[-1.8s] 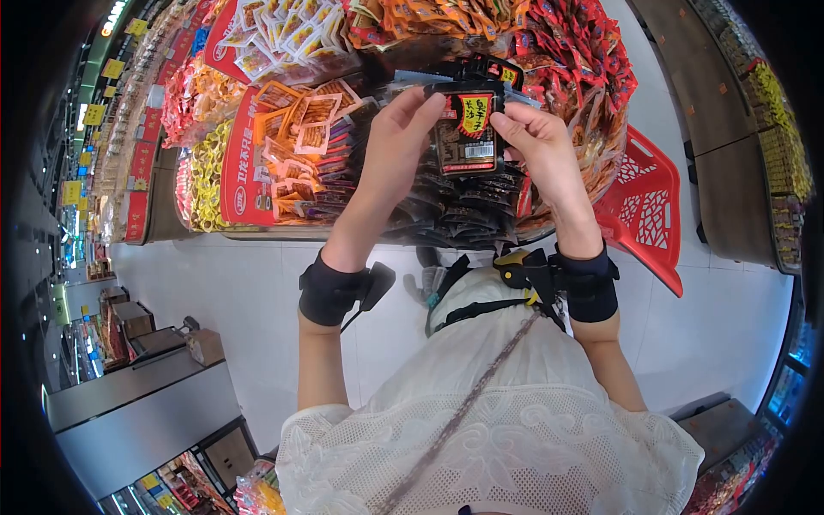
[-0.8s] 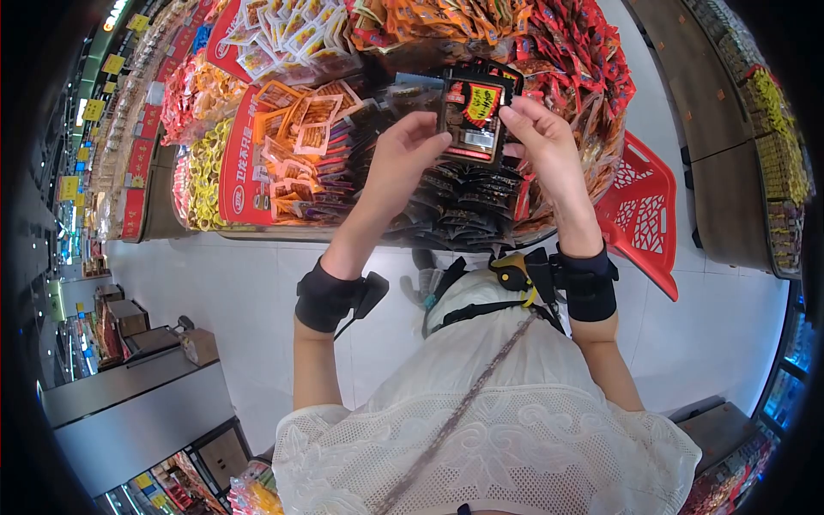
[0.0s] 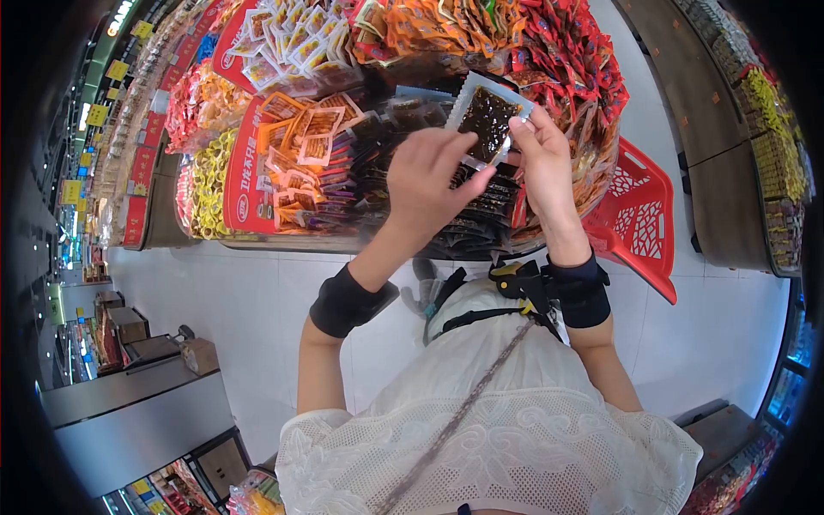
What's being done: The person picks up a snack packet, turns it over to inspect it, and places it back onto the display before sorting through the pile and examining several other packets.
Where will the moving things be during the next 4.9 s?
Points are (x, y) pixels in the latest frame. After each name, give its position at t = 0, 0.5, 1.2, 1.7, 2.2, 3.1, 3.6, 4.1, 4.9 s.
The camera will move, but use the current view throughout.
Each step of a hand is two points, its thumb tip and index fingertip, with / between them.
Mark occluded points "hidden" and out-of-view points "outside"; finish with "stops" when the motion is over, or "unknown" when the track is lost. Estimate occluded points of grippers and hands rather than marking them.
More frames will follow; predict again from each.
black snack packet with yellow label: (488, 122) (488, 139) (480, 144) (479, 142) (484, 137) (481, 142) (485, 146) (487, 148) (489, 171)
left hand: (481, 166)/(471, 138) (464, 164)/(459, 141) (461, 170)/(457, 149) (459, 168)/(455, 147) (455, 164)/(462, 138) (448, 161)/(455, 155) (456, 163)/(465, 151) (456, 164)/(465, 153) (454, 170)/(458, 163)
right hand: (514, 116)/(502, 103) (513, 124)/(502, 111) (504, 128)/(492, 112) (503, 127)/(493, 112) (515, 120)/(503, 108) (511, 122)/(505, 127) (513, 123)/(505, 126) (515, 125)/(504, 126) (509, 157)/(498, 153)

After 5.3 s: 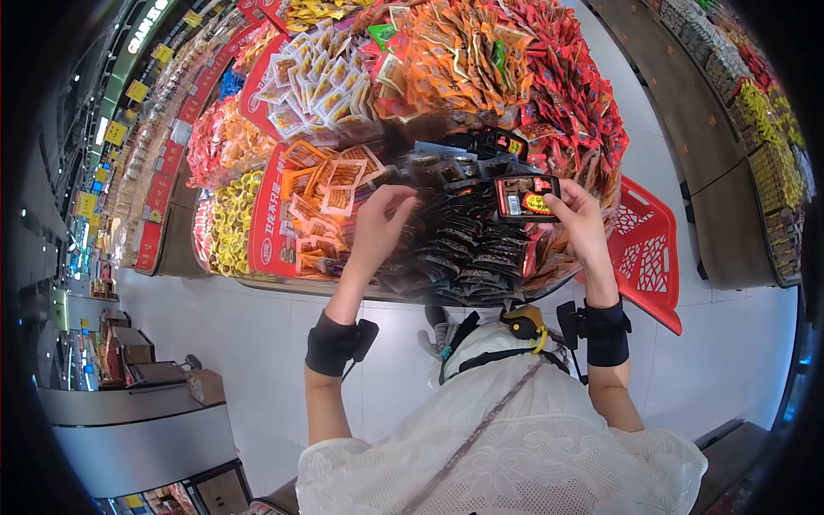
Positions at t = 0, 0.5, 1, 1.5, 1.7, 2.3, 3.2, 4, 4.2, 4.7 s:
black snack packet with yellow label: (527, 198) (531, 199) (524, 205) (514, 203) (481, 199) (451, 213) hidden hidden hidden hidden
left hand: (415, 203)/(414, 193) (442, 222)/(444, 215) (446, 223)/(445, 211) (462, 238)/(448, 218) (462, 244)/(449, 222) (457, 250)/(448, 228) stops
right hand: (548, 195)/(543, 185) (553, 196)/(549, 188) (545, 199)/(541, 192) (536, 201)/(533, 190) (509, 202)/(505, 189) (459, 208)/(458, 205) (449, 216)/(448, 209) stops

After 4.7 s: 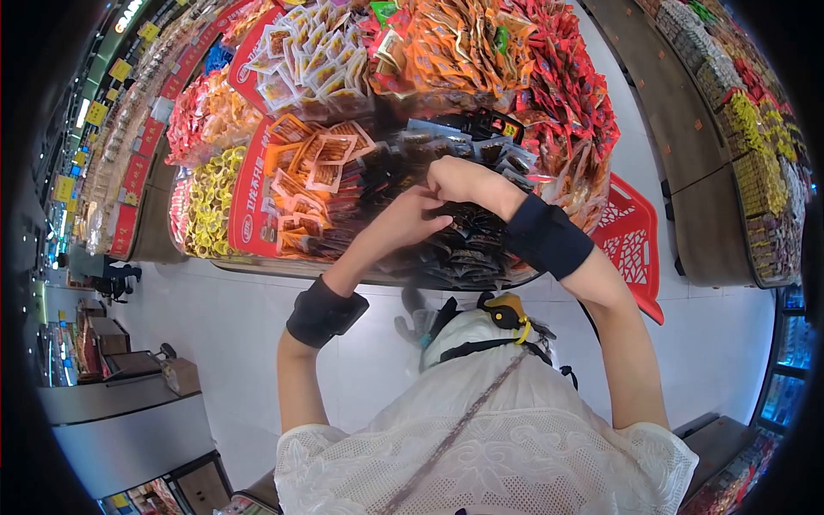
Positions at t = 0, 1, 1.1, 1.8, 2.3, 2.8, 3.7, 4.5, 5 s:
left hand: (450, 224)/(445, 204) (430, 209)/(430, 194) (432, 210)/(432, 195) (479, 138)/(493, 125) (484, 138)/(496, 129) (476, 152)/(493, 144) (468, 138)/(485, 125) (472, 177)/(492, 171) (472, 181)/(489, 179)
right hand: (442, 195)/(437, 188) (498, 193)/(490, 188) (531, 156)/(525, 150) (513, 122)/(514, 117) (514, 126)/(515, 119) (509, 133)/(514, 127) (520, 125)/(521, 121) (523, 170)/(523, 169) (519, 168)/(519, 169)

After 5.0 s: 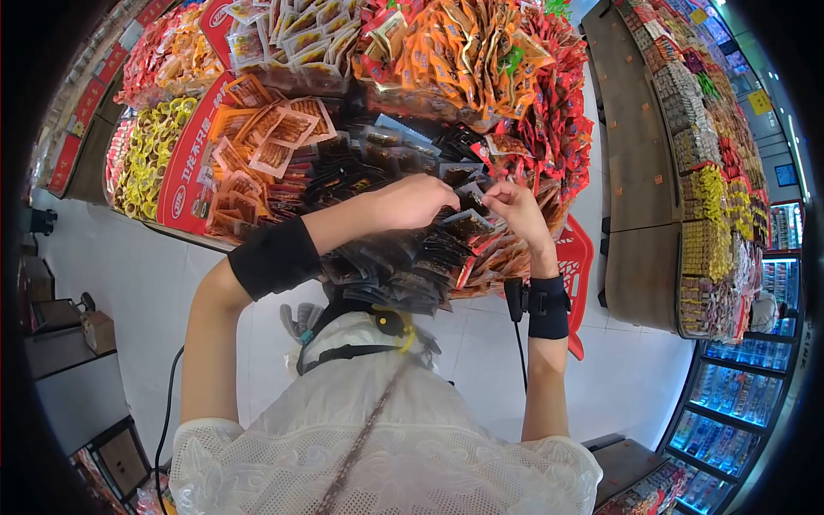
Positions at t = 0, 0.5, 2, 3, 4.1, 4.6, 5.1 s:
black snack packet with yellow label: (474, 197) (521, 149) (406, 199) (405, 185) (405, 179) (402, 178) (397, 180)
left hand: (434, 205)/(453, 206) (440, 199)/(457, 198) (373, 208)/(383, 199) (378, 196)/(371, 160) (381, 183)/(393, 177) (374, 179)/(382, 169) (370, 182)/(380, 172)
right hand: (485, 199)/(485, 200) (556, 140)/(554, 141) (442, 165)/(438, 172) (444, 169)/(439, 164) (439, 156)/(430, 157) (446, 161)/(434, 165) (440, 161)/(430, 167)

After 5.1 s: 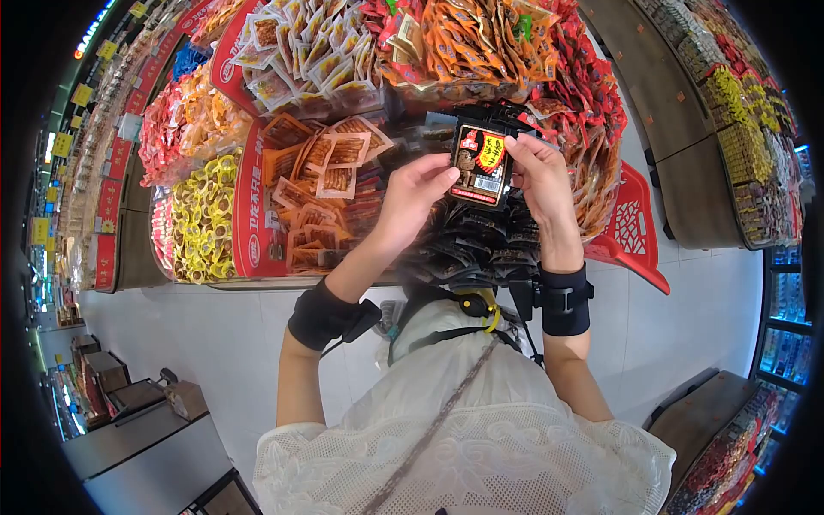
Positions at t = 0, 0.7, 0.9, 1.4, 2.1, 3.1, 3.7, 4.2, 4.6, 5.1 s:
black snack packet with yellow label: (479, 165) (480, 168) (481, 168) (483, 151) (461, 141) (477, 160) (475, 157) (469, 148) (466, 163) (509, 153)
right hand: (511, 137)/(504, 145) (513, 141)/(503, 147) (514, 143)/(505, 148) (514, 136)/(511, 134) (497, 136)/(494, 130) unknown

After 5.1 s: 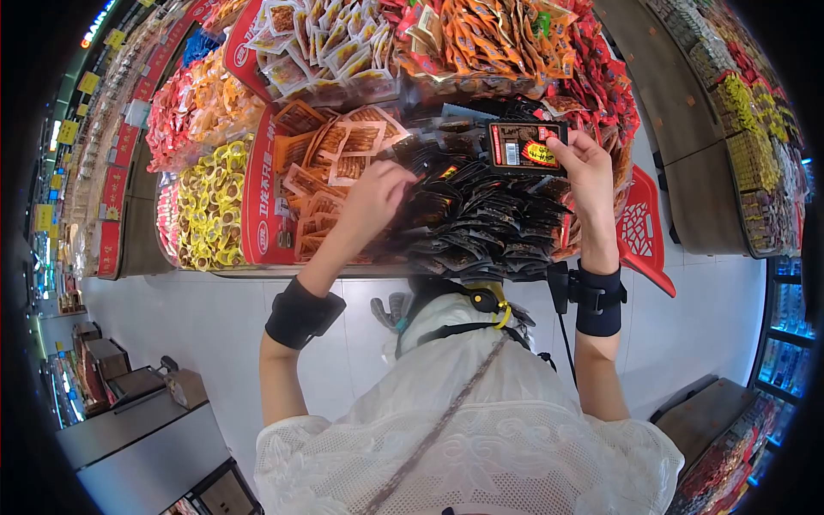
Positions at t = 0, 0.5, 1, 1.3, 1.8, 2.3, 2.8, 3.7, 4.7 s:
black snack packet with yellow label: (528, 147) (493, 157) (448, 180) (438, 192) hidden hidden hidden hidden hidden
dark snack packet with silvery edge: (469, 113) (469, 113) (469, 113) (469, 113) (469, 113) (469, 113) (469, 113) (480, 119) (574, 194)
left hand: (402, 184)/(410, 178) (428, 200)/(445, 180) (421, 219)/(439, 206) (418, 222)/(440, 210) (415, 227)/(437, 209) (414, 228)/(437, 204) (416, 226)/(439, 199) (462, 146)/(469, 132) (555, 173)/(569, 168)
right hand: (551, 141)/(549, 139) (514, 149)/(515, 152) (469, 177)/(473, 172) (449, 189)/(452, 183) (441, 186)/(436, 179) (434, 179)/(434, 178) (452, 171)/(448, 161) (542, 188)/(534, 179) (584, 164)/(554, 176)

